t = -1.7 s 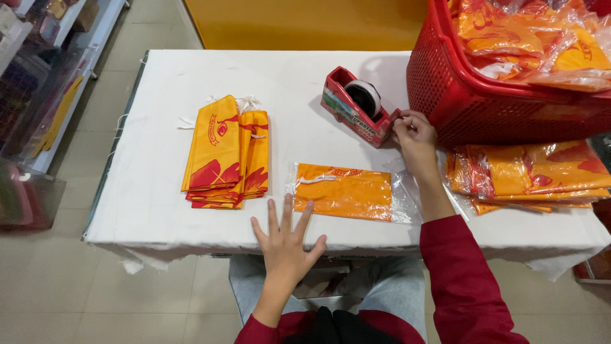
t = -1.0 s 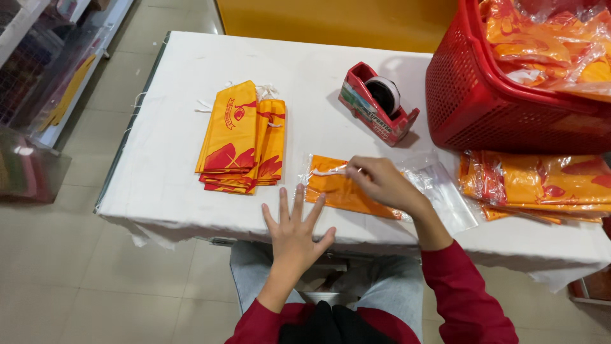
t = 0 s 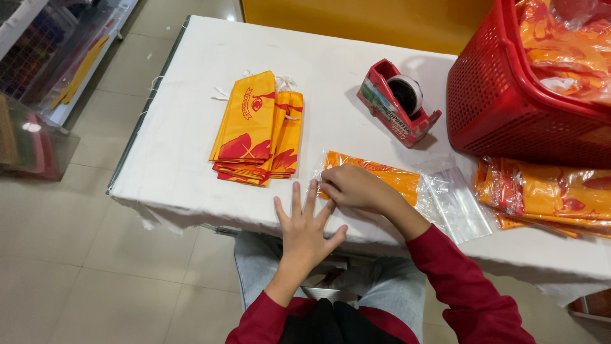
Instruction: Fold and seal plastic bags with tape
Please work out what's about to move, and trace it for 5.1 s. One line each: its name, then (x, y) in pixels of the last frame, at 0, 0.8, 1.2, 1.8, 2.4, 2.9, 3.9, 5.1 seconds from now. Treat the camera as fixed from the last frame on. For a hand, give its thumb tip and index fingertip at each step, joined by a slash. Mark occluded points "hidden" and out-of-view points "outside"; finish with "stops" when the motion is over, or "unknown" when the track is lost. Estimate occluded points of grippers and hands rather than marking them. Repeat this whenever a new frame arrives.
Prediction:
orange pouch in clear plastic bag: (370, 185) (370, 185) (370, 185) (369, 186) (375, 223) (389, 212) (430, 161) (376, 156)
left hand: (345, 227)/(335, 198) (347, 226)/(336, 196) (344, 228)/(337, 194) (344, 229)/(336, 192) (386, 234)/(384, 213) (390, 180)/(397, 181) (400, 135)/(399, 131) (361, 171)/(365, 157)
right hand: (324, 187)/(331, 192) (327, 190)/(336, 184) (325, 188)/(347, 172) (431, 213)/(444, 228) (396, 243)/(402, 226) (427, 173)/(428, 171) (464, 128)/(471, 119) (407, 171)/(408, 164)

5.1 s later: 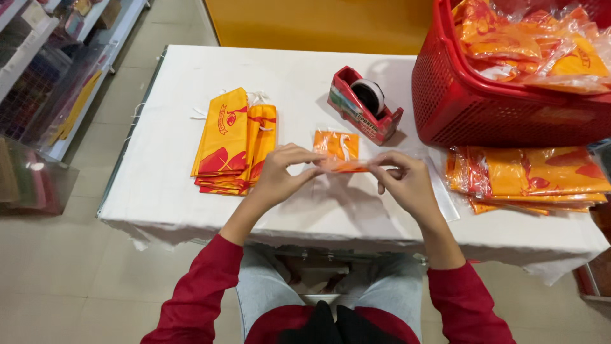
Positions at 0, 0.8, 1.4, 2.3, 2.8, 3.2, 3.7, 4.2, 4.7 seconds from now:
orange pouch in clear plastic bag: (339, 155) (341, 169) stops
left hand: (326, 170)/(327, 157) (326, 209)/(325, 200) (323, 201)/(319, 202) (324, 196)/(319, 196) (364, 232)/(363, 196) (364, 235)/(356, 194) (365, 238)/(354, 199) (366, 236)/(354, 198) (363, 235)/(355, 194)
right hand: (371, 167)/(371, 159) (372, 205)/(370, 201) (366, 197)/(367, 203) (365, 197)/(366, 204) (363, 196)/(365, 203) (365, 195)/(372, 195) (315, 163)/(320, 132) (316, 160)/(318, 136) (318, 159)/(316, 136)

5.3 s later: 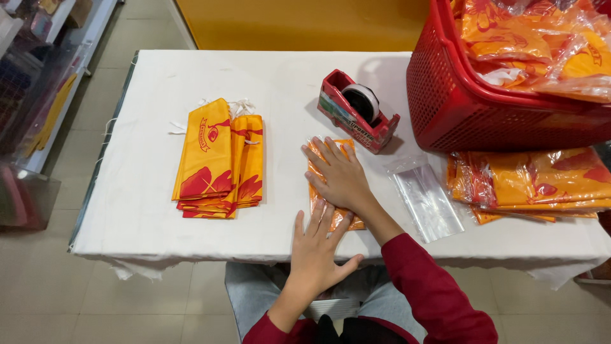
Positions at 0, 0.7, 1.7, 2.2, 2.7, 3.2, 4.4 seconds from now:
left hand: (362, 255)/(350, 213) (360, 256)/(350, 213) (363, 251)/(346, 207) (360, 236)/(353, 206) (366, 243)/(356, 207) stops
right hand: (309, 173)/(304, 147) (331, 150)/(324, 126) (351, 208)/(351, 192) (354, 206)/(351, 193) (360, 201)/(357, 189) (359, 199)/(357, 194) (386, 109)/(384, 127)

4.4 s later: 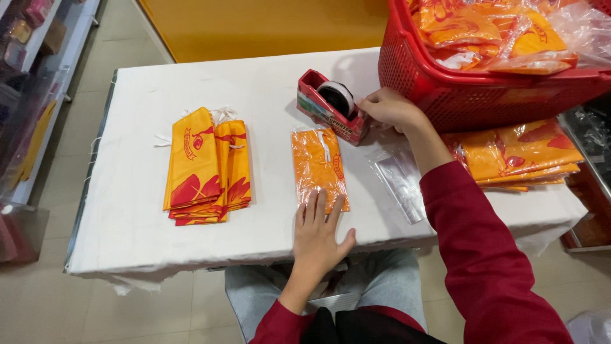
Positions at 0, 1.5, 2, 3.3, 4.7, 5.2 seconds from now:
right hand: (359, 101)/(360, 118) (382, 121)/(376, 121) (383, 123)/(377, 126) (378, 125)/(378, 132) (332, 181)/(339, 191) (331, 186)/(341, 192)

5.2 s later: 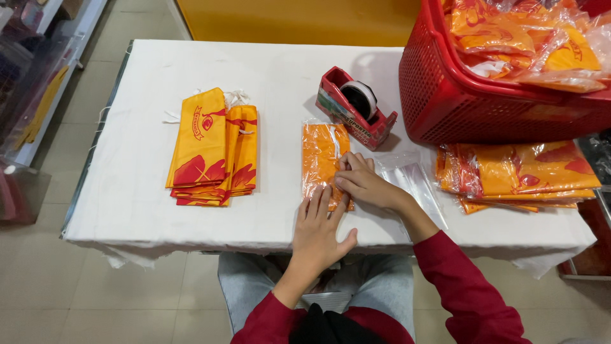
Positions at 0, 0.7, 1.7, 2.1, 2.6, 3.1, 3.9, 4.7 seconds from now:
right hand: (338, 183)/(347, 191) (336, 189)/(343, 188) (336, 189)/(348, 178) (340, 181)/(361, 171) (393, 107)/(388, 112) (383, 108)/(381, 118) (400, 120)/(395, 132) (394, 128)/(392, 134)

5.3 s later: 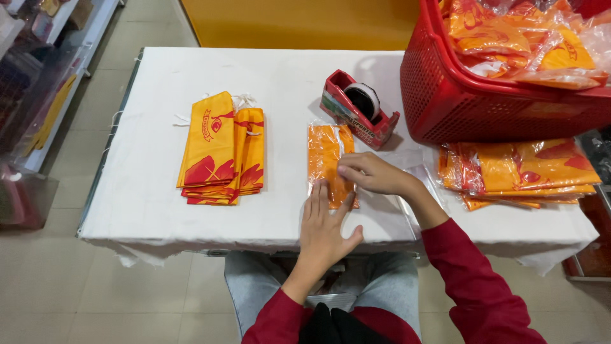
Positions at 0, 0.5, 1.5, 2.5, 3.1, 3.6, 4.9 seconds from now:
orange pouch in clear plastic bag: (331, 167) (332, 167) (330, 167) (335, 169) (343, 178) stops
left hand: (360, 227)/(351, 196) (361, 228)/(352, 199) (360, 228)/(351, 201) (354, 233)/(349, 202) (326, 226)/(324, 195) (333, 235)/(329, 203) (332, 235)/(328, 203)
right hand: (340, 169)/(334, 177) (328, 177)/(338, 185) (325, 185)/(335, 183) (343, 193)/(348, 190) (351, 205)/(354, 201) (406, 110)/(401, 102) (404, 120)/(396, 131)

